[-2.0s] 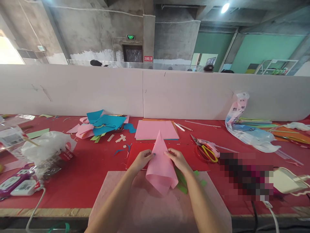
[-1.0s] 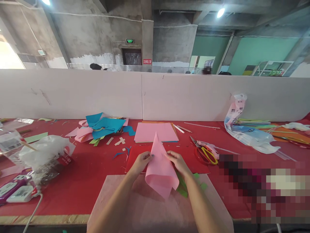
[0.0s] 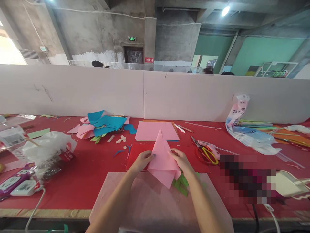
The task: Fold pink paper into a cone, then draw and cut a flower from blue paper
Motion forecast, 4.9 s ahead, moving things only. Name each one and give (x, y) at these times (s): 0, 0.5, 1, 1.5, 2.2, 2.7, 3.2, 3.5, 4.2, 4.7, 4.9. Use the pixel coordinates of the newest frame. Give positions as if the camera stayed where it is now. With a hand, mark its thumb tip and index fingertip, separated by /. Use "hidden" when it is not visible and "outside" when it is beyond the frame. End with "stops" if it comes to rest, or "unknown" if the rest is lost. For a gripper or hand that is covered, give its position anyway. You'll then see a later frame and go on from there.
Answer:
folded pink paper cone: (163, 161) (161, 159) (162, 158) (162, 157) (161, 155) stops
left hand: (155, 155)/(155, 158) (155, 154)/(153, 157) (153, 155)/(155, 155) (154, 154)/(154, 154) (153, 154)/(154, 153) (152, 154)/(153, 153) stops

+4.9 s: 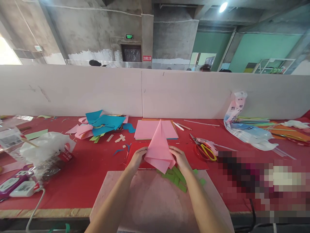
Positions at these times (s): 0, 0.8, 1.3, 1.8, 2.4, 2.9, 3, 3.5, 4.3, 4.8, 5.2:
folded pink paper cone: (159, 151) (160, 151) (160, 151) (159, 151) (160, 158) (159, 162) (159, 162) (160, 158) (158, 150) stops

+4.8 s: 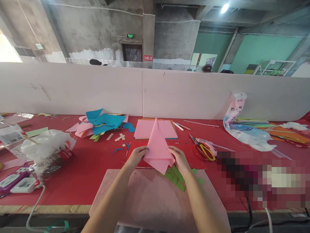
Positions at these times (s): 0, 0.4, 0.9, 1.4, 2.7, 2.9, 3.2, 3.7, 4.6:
folded pink paper cone: (158, 150) (158, 150) (158, 150) (159, 159) (156, 162) stops
left hand: (150, 149)/(152, 148) (150, 150)/(152, 148) (149, 150)/(151, 148) (148, 150)/(151, 150) (150, 149)/(149, 148) (150, 149)/(150, 148) (151, 149)/(151, 148) (152, 149)/(147, 155) (158, 148)/(156, 150)

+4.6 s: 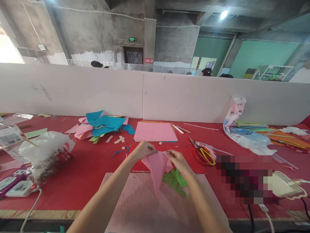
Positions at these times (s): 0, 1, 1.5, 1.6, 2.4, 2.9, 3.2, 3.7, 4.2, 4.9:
folded pink paper cone: (157, 166) (158, 170) (158, 168) (158, 169) (161, 166) (159, 167) (157, 168) (159, 173) (158, 171) (158, 170)
left hand: (158, 151)/(156, 154) (161, 155)/(159, 159) (160, 154)/(160, 156) (160, 154)/(160, 157) (157, 152)/(152, 156) (155, 149)/(154, 154) (156, 152)/(154, 157) (159, 158)/(156, 160) (152, 155)/(151, 158) (150, 153)/(149, 156)
right hand: (166, 152)/(164, 155) (164, 154)/(164, 159) (164, 152)/(165, 158) (165, 152)/(167, 160) (169, 151)/(177, 160) (166, 153)/(168, 161) (164, 154)/(171, 162) (163, 157)/(168, 165) (165, 154)/(169, 164) (167, 157)/(171, 166)

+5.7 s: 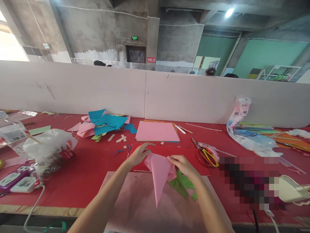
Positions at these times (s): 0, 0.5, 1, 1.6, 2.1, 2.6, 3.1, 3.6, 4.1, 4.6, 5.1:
folded pink paper cone: (160, 170) (159, 171) (159, 168) (161, 175) (160, 174) (160, 176) (161, 177) (161, 171) (161, 171) (161, 169) (161, 168)
left hand: (151, 151)/(155, 146) (153, 151)/(155, 147) (154, 153)/(151, 159) (158, 160)/(154, 163) (155, 157)/(155, 159) (156, 158)/(154, 163) (156, 155)/(148, 163) (155, 154)/(145, 160) (151, 149)/(149, 159) (153, 152)/(151, 157) (151, 151)/(148, 156)
right hand: (169, 157)/(167, 164) (169, 156)/(164, 152) (169, 154)/(164, 150) (165, 157)/(163, 162) (165, 160)/(164, 163) (164, 162)/(163, 165) (165, 160)/(162, 163) (166, 157)/(163, 159) (167, 156)/(164, 159) (167, 156)/(165, 156) (170, 153)/(172, 162)

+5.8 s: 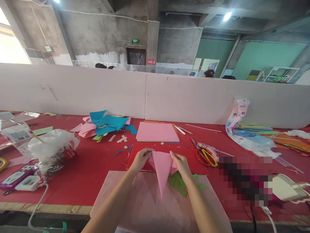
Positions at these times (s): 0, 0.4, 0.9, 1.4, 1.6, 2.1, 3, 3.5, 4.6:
folded pink paper cone: (162, 166) (163, 167) (162, 167) (161, 169) (161, 168) (161, 169) (163, 167) (162, 156) (161, 154)
left hand: (151, 152)/(155, 151) (152, 153)/(155, 151) (151, 150)/(153, 153) (151, 152)/(146, 158) (151, 150)/(145, 158) (150, 152)/(149, 155) (152, 154)/(156, 151) (152, 151)/(152, 156) (150, 153)/(152, 151)
right hand: (171, 152)/(176, 161) (171, 153)/(175, 161) (171, 153)/(177, 162) (170, 153)/(176, 161) (169, 154)/(176, 161) (170, 153)/(177, 161) (172, 153)/(171, 160) (175, 151)/(169, 157) (172, 154)/(169, 153)

